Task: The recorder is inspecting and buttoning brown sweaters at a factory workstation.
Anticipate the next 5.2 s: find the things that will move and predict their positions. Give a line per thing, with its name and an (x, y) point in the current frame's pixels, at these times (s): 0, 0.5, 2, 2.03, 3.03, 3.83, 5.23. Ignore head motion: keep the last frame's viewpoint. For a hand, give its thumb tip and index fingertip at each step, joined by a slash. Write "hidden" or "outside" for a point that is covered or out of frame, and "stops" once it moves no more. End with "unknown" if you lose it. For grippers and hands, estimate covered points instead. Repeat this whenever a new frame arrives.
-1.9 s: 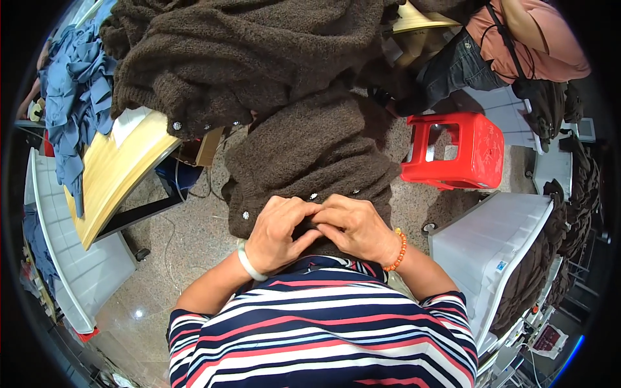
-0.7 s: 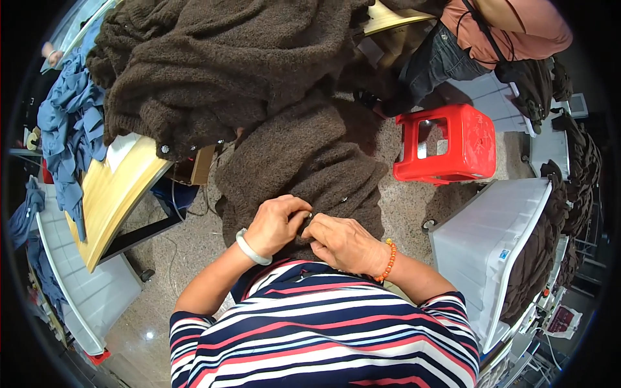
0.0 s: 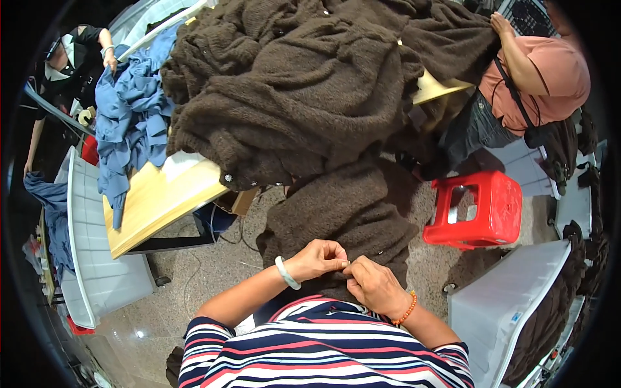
left hand: (347, 264)/(344, 265) (345, 262)/(348, 263) (341, 258)/(343, 258) (341, 259)/(342, 258) (332, 262)/(332, 260) (328, 263)/(332, 259) (302, 262)/(300, 259)
right hand: (350, 280)/(350, 274) (354, 272)/(352, 260) (349, 268)/(346, 252) (349, 267)/(346, 252) (349, 268)/(344, 260) (346, 269)/(343, 260) (354, 275)/(358, 269)

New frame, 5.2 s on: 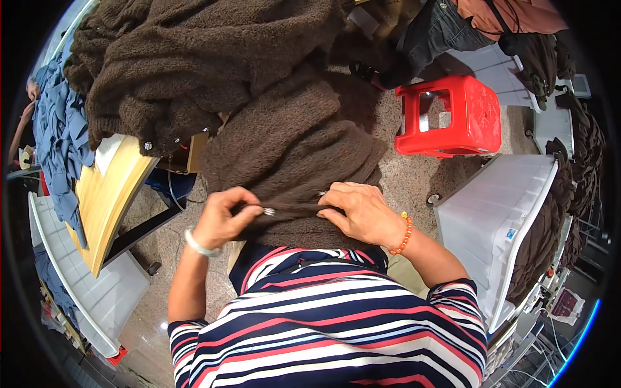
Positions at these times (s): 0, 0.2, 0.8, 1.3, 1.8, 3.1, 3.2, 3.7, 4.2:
brown knit cardigan with silver buttons: (294, 160) (299, 157) (299, 157) (300, 152) (290, 145) (298, 151) stops
left hand: (259, 211)/(256, 208) (274, 213)/(273, 196) (308, 221)/(310, 213) (300, 202)/(314, 187) (326, 181)/(323, 177) (311, 199)/(316, 191) (311, 198)/(315, 192) (307, 194)/(310, 191) (306, 201)/(309, 199)
right hand: (321, 214)/(323, 205) (324, 212)/(322, 204) (328, 222)/(327, 214) (331, 221)/(328, 211) (335, 212)/(333, 201) (330, 203)/(327, 191) (331, 203)/(327, 192) (328, 197)/(322, 190) (326, 203)/(320, 199)

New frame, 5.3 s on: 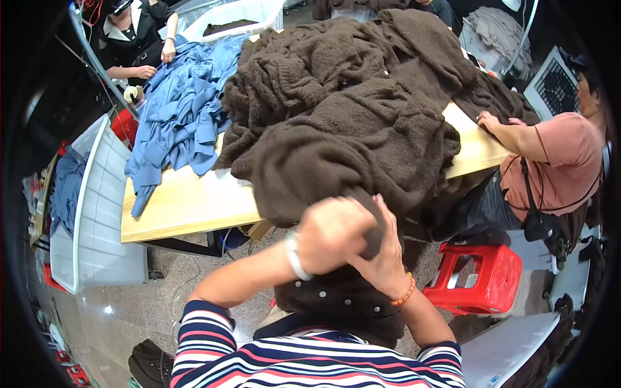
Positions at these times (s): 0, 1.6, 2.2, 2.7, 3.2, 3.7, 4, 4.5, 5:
brown knit cardigan with silver buttons: (325, 170) (358, 281) (353, 285) (352, 284) (355, 281) (348, 283) (359, 276) (399, 277) (322, 257)
left hand: (351, 233)/(364, 220) (275, 287)/(285, 296) (301, 313)/(317, 280) (289, 298)/(279, 272) (312, 277)/(323, 270) (278, 282)/(289, 275) (325, 282)/(340, 278) (393, 298)/(403, 279) (246, 271)/(264, 258)
right hand: (350, 246)/(371, 205) (303, 234)/(306, 200) (355, 336)/(353, 328) (391, 278)/(407, 240) (386, 280)/(391, 253) (386, 246)/(380, 245) (398, 251)/(382, 255) (421, 330)/(407, 329) (377, 228)/(364, 227)

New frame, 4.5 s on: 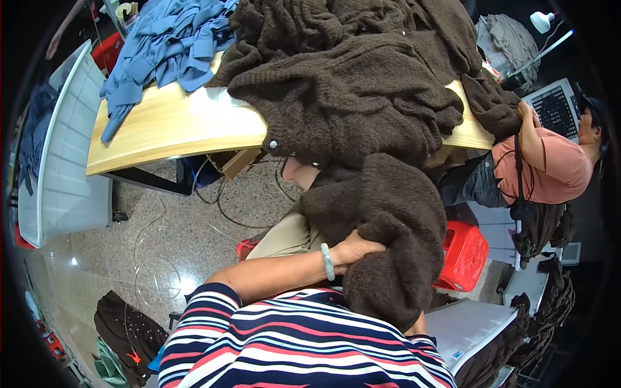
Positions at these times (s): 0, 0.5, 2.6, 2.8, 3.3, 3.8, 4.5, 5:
brown knit cardigan with silver buttons: (383, 233) (315, 201) (344, 216) (360, 214) (404, 198) (441, 278) (352, 230) (364, 208)
left hand: (390, 250)/(397, 233) (235, 204)/(257, 190) (283, 267)/(289, 256) (318, 232)/(335, 217) (287, 168)/(293, 151) (538, 209)/(570, 183) (243, 229)/(221, 184) (250, 174)/(275, 157)
right hand: (397, 292)/(382, 289) (375, 177)/(358, 174) (354, 262)/(357, 224) (330, 262)/(338, 213) (559, 177)/(558, 156) (551, 150)/(552, 127) (309, 196)/(301, 179) (478, 197)/(479, 176)

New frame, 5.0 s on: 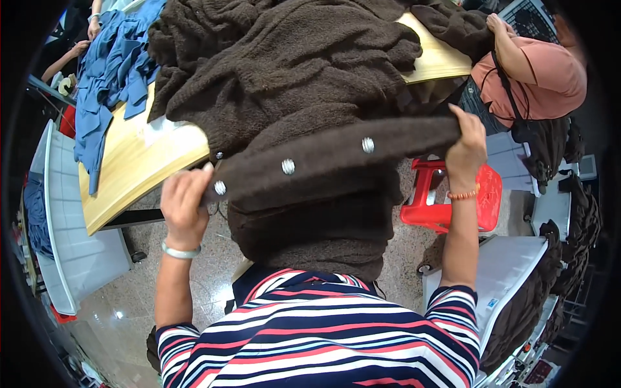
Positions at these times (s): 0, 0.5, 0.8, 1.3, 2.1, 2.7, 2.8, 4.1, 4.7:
brown knit cardigan with silver buttons: (315, 184) (317, 191) (318, 190) (315, 191) (305, 188) (313, 185) (313, 181) (329, 179) (325, 180)
left hand: (199, 188)/(209, 166) (258, 267)/(262, 246) (254, 256)/(269, 241) (264, 244)/(263, 230) (250, 243)/(249, 242) (261, 221)/(258, 218) (263, 220)/(260, 217) (259, 227)/(259, 220) (255, 236)/(257, 231)
right hand: (462, 130)/(454, 105) (377, 263)/(381, 241) (372, 247)/(367, 237) (423, 194)/(427, 194) (259, 251)/(260, 241) (274, 265)/(269, 255) (273, 265)/(269, 254) (271, 231)/(269, 215) (272, 243)/(270, 231)

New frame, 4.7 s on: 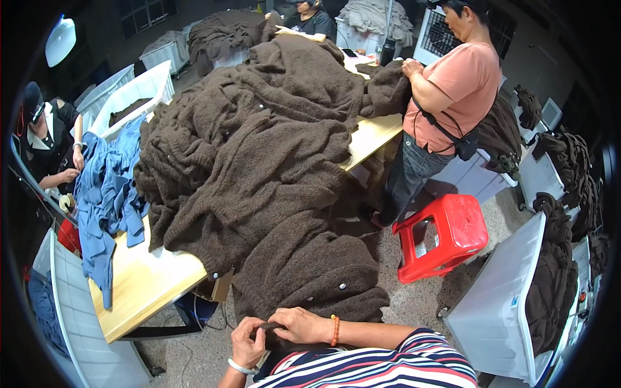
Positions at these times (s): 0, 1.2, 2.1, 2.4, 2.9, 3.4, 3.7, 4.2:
brown knit cardigan with silver buttons: (306, 272) (291, 280) (296, 274) (298, 274) (297, 274) (301, 272) (292, 277) (285, 279)
left hand: (262, 329)/(262, 325) (265, 325)/(266, 323) (290, 340)/(289, 318) (288, 336)/(290, 328) (286, 340)/(287, 335) (281, 329)/(286, 320) (299, 310)/(295, 306) (300, 306)/(300, 310)
right hand: (277, 331)/(273, 323) (282, 328)/(273, 320) (297, 333)/(293, 328) (297, 335)/(289, 327) (299, 334)/(289, 326) (303, 333)/(298, 327) (306, 330)/(302, 326) (304, 316)/(296, 307)

